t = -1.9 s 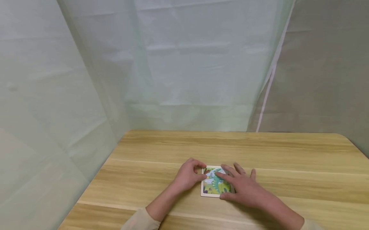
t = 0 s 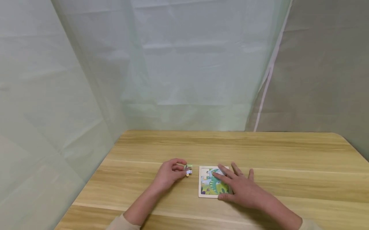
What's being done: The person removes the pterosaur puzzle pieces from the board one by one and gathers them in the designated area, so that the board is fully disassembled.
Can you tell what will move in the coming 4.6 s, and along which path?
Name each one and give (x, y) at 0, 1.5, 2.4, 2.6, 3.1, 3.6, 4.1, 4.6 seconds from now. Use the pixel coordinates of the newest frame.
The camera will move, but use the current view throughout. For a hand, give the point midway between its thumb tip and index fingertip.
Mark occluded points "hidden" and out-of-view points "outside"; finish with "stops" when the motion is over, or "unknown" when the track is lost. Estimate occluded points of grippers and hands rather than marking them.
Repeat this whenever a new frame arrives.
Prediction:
puzzle piece with brown branch and green leaves: (189, 170) (166, 170) stops
left hand: (181, 169) (158, 169) (156, 169) (155, 169) (161, 164) (179, 169) (193, 171) (202, 171)

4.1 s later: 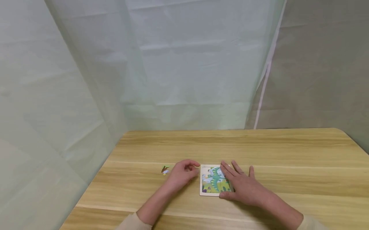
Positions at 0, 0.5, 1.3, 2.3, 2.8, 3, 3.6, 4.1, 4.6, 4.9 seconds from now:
pale blue puzzle piece with teal curve: (214, 171) (214, 171) (214, 171) (215, 171) (214, 170) (214, 170) (212, 168) (207, 165) (200, 167) (194, 167)
left hand: (193, 170) (202, 170) (205, 174) (204, 171) (205, 171) (205, 171) (203, 168) (197, 165) (190, 166) (184, 165)

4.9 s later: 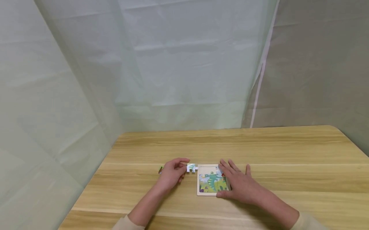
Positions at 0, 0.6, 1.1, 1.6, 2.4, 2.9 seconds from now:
pale blue puzzle piece with teal curve: (191, 167) (183, 169) (178, 170) (175, 170) (175, 172) hidden
left hand: (182, 166) (173, 168) (168, 169) (164, 169) (161, 161) unknown

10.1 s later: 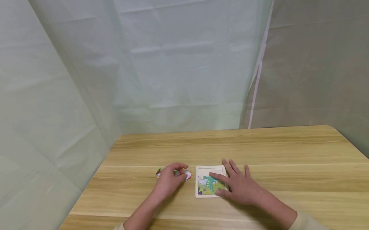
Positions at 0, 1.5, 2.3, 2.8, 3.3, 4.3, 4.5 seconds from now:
pale blue puzzle piece with small green patches: (202, 181) (203, 181) (203, 180) (200, 180) (189, 179) (164, 182) hidden
left hand: (180, 173) (195, 182) (193, 179) (190, 177) (180, 176) (156, 178) unknown

